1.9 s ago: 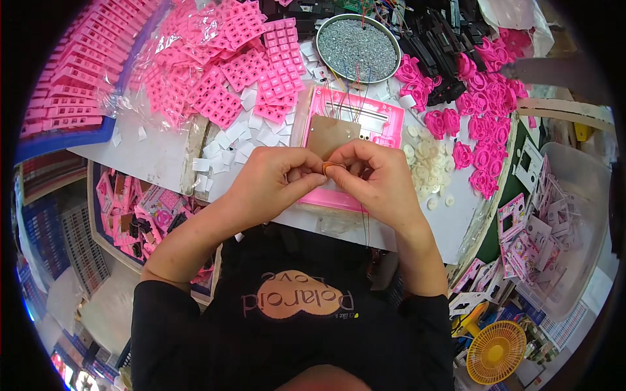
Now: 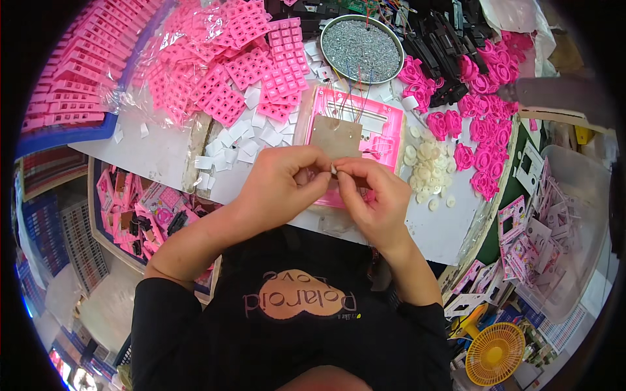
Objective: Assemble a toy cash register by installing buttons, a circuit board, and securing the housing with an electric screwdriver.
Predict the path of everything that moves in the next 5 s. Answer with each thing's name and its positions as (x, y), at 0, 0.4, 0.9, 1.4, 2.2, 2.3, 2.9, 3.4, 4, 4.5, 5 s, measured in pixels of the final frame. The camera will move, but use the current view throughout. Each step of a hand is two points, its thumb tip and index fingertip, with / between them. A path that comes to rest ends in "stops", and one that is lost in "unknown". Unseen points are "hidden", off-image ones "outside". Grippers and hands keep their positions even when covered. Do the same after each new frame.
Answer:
small orange circuit board: (334, 170) (322, 180) (320, 180) (319, 180) (320, 177) (320, 175) hidden hidden (319, 177) stops
left hand: (321, 175)/(322, 172) (320, 172)/(323, 159) (316, 179)/(319, 168) (281, 189)/(291, 153) (302, 150)/(315, 131) (308, 158)/(321, 132) (339, 180)/(357, 139) (359, 197)/(369, 190) (337, 213)/(352, 207) (338, 221)/(367, 211) (339, 176)/(346, 161)
right hand: (338, 180)/(342, 168) (334, 192)/(333, 184) (335, 196)/(327, 183) (341, 203)/(329, 182) (346, 206)/(323, 183) (346, 204)/(326, 181) (363, 191)/(362, 176) (353, 225)/(358, 219) (370, 212)/(371, 205) (384, 218)/(378, 198) (364, 108)/(373, 111)

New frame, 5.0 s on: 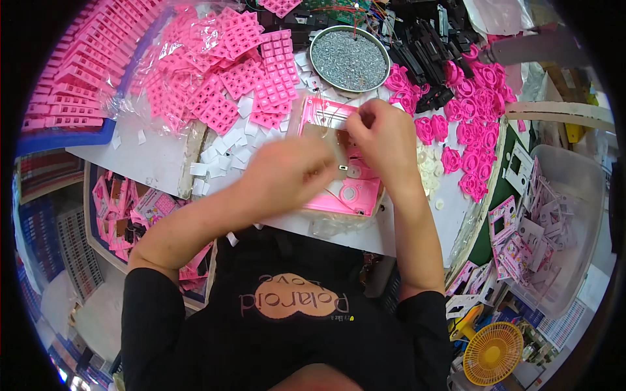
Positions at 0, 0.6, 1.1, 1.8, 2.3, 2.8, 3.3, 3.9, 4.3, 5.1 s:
left hand: (329, 180)/(335, 166) (341, 112)/(337, 105) (346, 118)/(342, 110) (348, 138)/(350, 135) (346, 127)/(347, 122) (355, 131)/(352, 120) (346, 127)/(341, 122) (344, 131)/(345, 125) (346, 75)/(338, 67) (334, 130)/(335, 124)
right hand: (353, 115)/(362, 118) (352, 133)/(350, 126) (366, 131)/(370, 121) (359, 167)/(359, 160) (362, 160)/(362, 157) (364, 140)/(366, 134) (368, 161)/(359, 150) (359, 162)/(355, 143) (357, 170)/(357, 151) (352, 130)/(349, 118)

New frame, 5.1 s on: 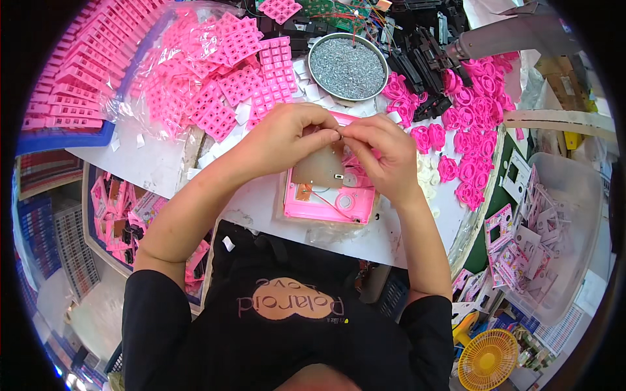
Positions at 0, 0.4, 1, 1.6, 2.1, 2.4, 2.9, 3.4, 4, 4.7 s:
black plastic latch mechanism: hidden hidden (412, 71) (339, 172) (354, 153) (343, 154) (342, 156) (340, 154) (338, 154) (338, 149)
left hand: (330, 139)/(332, 133) (324, 140)/(328, 132) (313, 143)/(317, 137) (308, 142)/(310, 137) (322, 143)/(322, 136) (326, 140)/(329, 133) (318, 146)/(325, 138) (325, 137)/(325, 131) (325, 142)/(325, 133) (326, 135)/(325, 125)
right hand: (347, 139)/(346, 127) (351, 154)/(346, 130) (421, 84)/(431, 73) (327, 186)/(337, 142) (358, 173)/(364, 136) (356, 169)/(355, 139) (356, 170)/(351, 139) (354, 170)/(352, 136) (353, 166)/(349, 134) (352, 166)/(350, 130)

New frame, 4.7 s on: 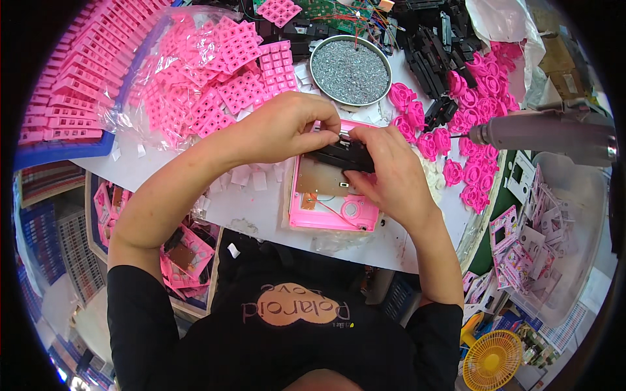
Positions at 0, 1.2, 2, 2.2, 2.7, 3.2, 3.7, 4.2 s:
grey electric screwdriver: (546, 132) (546, 132) (528, 114) (518, 109) (520, 159) (498, 247) (509, 212) (508, 218)
left hand: (330, 143)/(329, 132) (339, 146)/(330, 142) (336, 88)/(338, 83) (338, 89)/(333, 84) (362, 145)/(350, 133) (349, 205)/(353, 198) (344, 143)/(343, 127) (344, 141)/(340, 127)
right hand: (358, 173)/(355, 137) (357, 178)/(357, 151) (497, 109)/(488, 61) (473, 99)/(466, 60) (489, 160)/(491, 87) (459, 278)/(492, 213) (485, 222)/(501, 159) (476, 229)/(496, 165)

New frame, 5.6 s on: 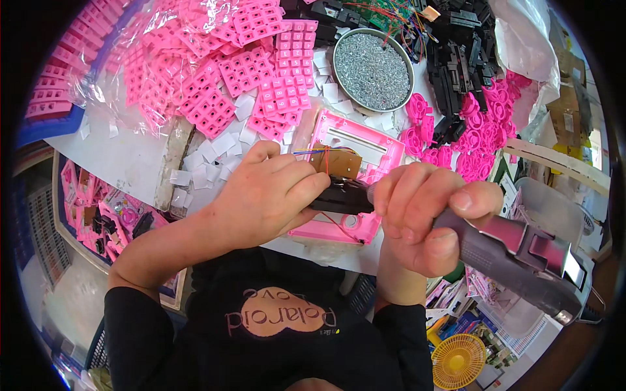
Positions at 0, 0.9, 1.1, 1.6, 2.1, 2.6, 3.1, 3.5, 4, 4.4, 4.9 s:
grey electric screwdriver: (484, 249) (502, 241) (502, 241) (506, 234) (547, 129) (547, 129) (547, 129) (547, 129) (547, 129) (547, 129) (540, 172)
large brown circuit board with wires: (335, 164) (341, 164) (342, 163) (341, 161) (353, 166) (356, 164) (357, 164) (353, 166) (356, 166) (359, 166) (349, 167)
left hand: (307, 215)/(323, 182) (309, 216)/(336, 184) (309, 214)/(335, 181) (306, 217)/(328, 184) (317, 175)/(334, 161) (321, 170)/(329, 159) (322, 176)/(327, 168) (325, 170)/(324, 161) (325, 171)/(319, 163) (326, 171)/(318, 166) (307, 204)/(325, 173)
right hand: (426, 258)/(461, 205) (478, 245)/(503, 189) (473, 251)/(499, 201) (469, 237)/(510, 168) (345, 217)/(363, 184) (341, 210)/(354, 175) (336, 210)/(340, 177) (337, 208)/(341, 177) (340, 209)/(348, 174) (341, 211)/(358, 179) (565, 187)/(565, 124)

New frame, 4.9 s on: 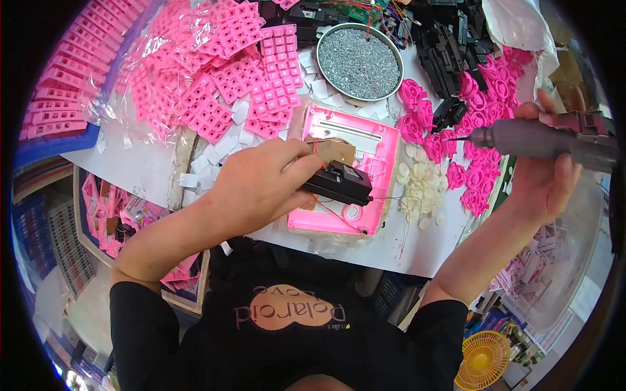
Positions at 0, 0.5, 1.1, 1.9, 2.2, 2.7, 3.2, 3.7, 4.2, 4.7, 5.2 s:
grey electric screwdriver: (543, 139) (484, 205) (460, 231) (528, 178) (528, 178) (528, 178) (528, 178) (549, 119) (535, 213) (506, 137) (516, 86)
black plastic latch mechanism: (337, 184) (331, 178) (318, 180) (333, 183) (337, 172) (345, 125) (357, 124) (364, 132) (364, 132) (382, 134) (397, 139)
large brown circuit board with wires: (333, 153) (329, 150) (324, 151) (329, 153) (338, 148) (333, 168) stops
left hand: (306, 197)/(318, 165) (311, 205)/(327, 169) (315, 203)/(326, 173) (314, 202)/(330, 170) (318, 195)/(331, 151) (323, 184)/(331, 133) (318, 167)/(325, 133) (352, 64)/(349, 65) (365, 162)/(371, 157) (361, 147)/(363, 121) (357, 149)/(372, 115)
right hand: (569, 146)/(561, 83) (408, 205)/(423, 132) (357, 212)/(373, 180) (388, 197)/(416, 75) (359, 200)/(359, 166) (375, 120)/(401, 99) (395, 174)/(405, 137) (491, 80)/(476, 27) (515, 199)/(531, 153) (438, 103)/(454, 93) (454, 96)/(455, 61)

